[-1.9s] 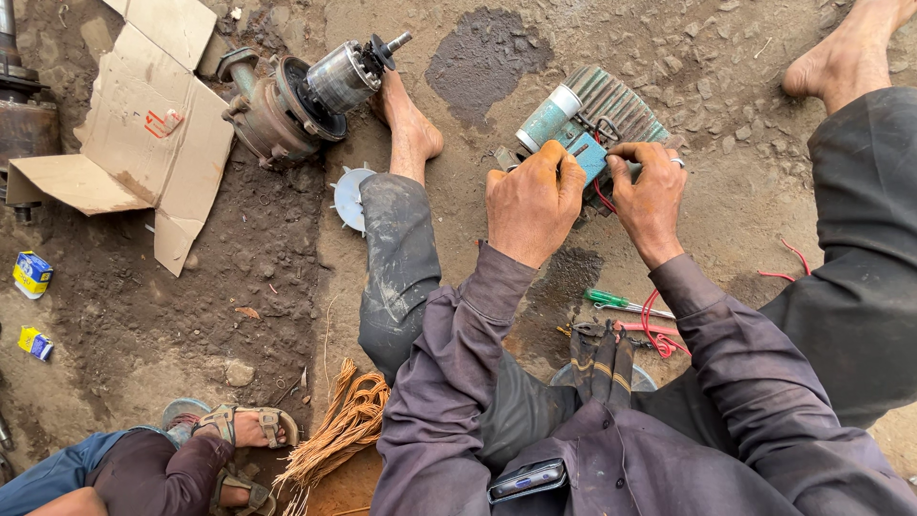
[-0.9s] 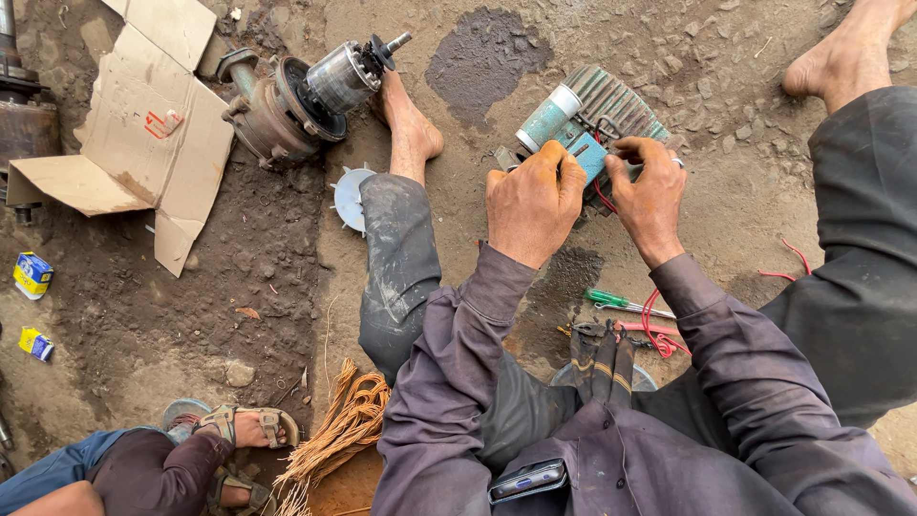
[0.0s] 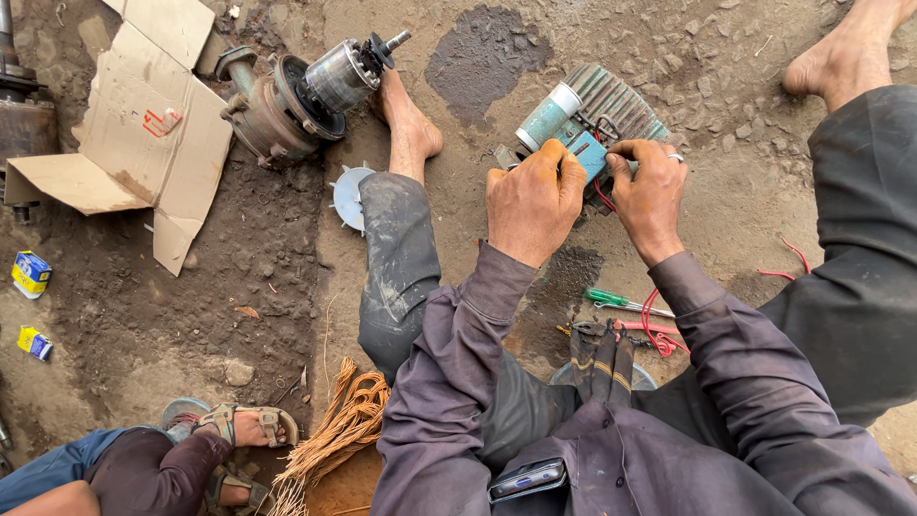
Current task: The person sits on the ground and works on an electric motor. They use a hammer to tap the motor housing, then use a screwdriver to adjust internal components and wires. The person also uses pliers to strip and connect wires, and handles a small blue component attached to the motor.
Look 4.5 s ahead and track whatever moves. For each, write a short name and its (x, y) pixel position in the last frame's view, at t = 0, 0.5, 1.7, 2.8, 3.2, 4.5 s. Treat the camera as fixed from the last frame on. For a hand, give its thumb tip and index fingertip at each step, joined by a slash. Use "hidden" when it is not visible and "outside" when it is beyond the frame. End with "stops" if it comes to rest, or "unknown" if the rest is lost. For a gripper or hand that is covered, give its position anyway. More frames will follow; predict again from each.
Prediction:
blue terminal box cover: (587, 153) (587, 154) (576, 165) (583, 273) (585, 290) (597, 318)
left hand: (575, 158)/(565, 168) (576, 154)/(565, 167) (550, 157)/(561, 170) (544, 236)/(560, 245) (569, 249)/(582, 254) (569, 262)/(587, 273)
right hand: (609, 158)/(616, 155) (607, 158)/(617, 152) (603, 176)/(592, 144) (597, 285)/(605, 258) (615, 307)/(607, 273) (637, 323)/(604, 314)

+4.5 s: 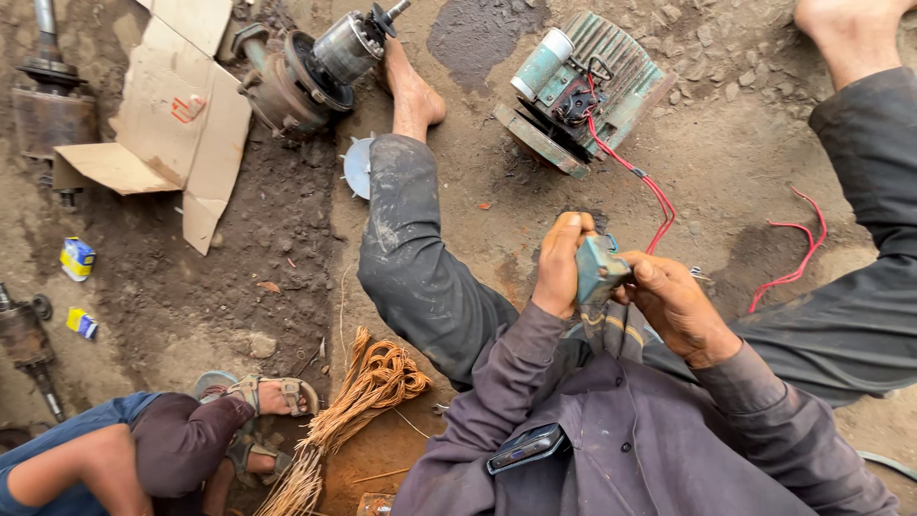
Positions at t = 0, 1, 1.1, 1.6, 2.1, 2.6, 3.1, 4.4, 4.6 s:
blue terminal box cover: (599, 269) (613, 283) (617, 283) (601, 262) (606, 242) (608, 242) (609, 242) (597, 248) (479, 228)
left hand: (570, 216)/(589, 227) (591, 232)/(594, 227) (601, 233)/(603, 228) (590, 237)/(607, 238) (592, 241)/(586, 225) (598, 242)/(587, 226) (597, 241)/(587, 227) (585, 248)/(581, 223) (458, 248)/(440, 218)
right hand: (637, 268)/(605, 264) (624, 255)/(622, 221) (618, 239)/(613, 220) (673, 228)/(677, 203) (630, 286)/(629, 266) (620, 275)/(615, 260) (622, 280)/(612, 262) (627, 254)/(619, 224) (639, 235)/(626, 202)

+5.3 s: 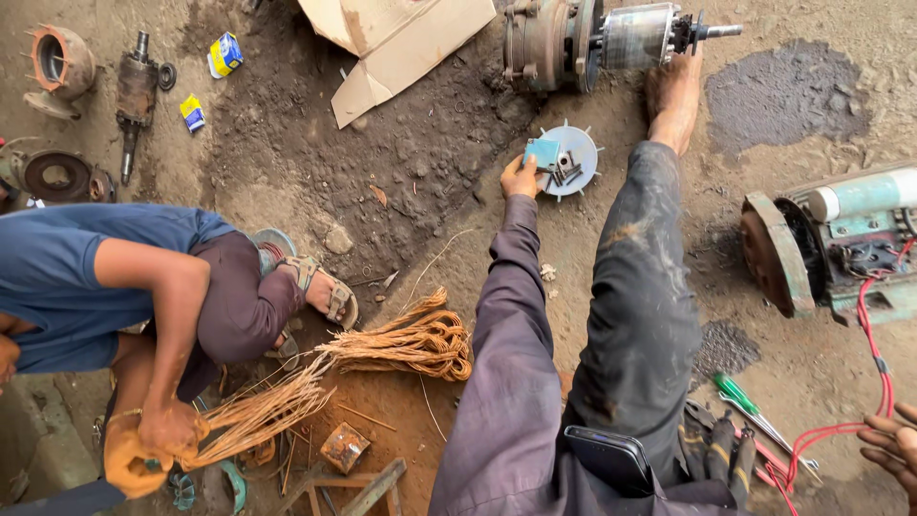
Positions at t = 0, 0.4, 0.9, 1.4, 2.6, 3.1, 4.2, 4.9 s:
red motor lead wires: (877, 358) (877, 358) (860, 376) (843, 398) (824, 332) (815, 312) (866, 349) (841, 365)
red-handled pliers: (764, 459) (764, 459) (764, 459) (764, 459) (764, 459) hidden (869, 480) (830, 436)
left hand: (538, 127)/(529, 125) (491, 151)/(506, 164) (622, 263)/(629, 241) (801, 321)/(794, 300) (799, 334)/(804, 341) (794, 312)/(782, 302) (843, 356)/(829, 360) (808, 380)/(792, 365)
right hand: (899, 413)/(897, 397) (899, 433)/(891, 414) (821, 395)/(836, 387) (812, 428)/(797, 415) (806, 431)/(809, 415) (713, 429)/(719, 428) (804, 478)/(812, 479) (811, 421)/(798, 421)

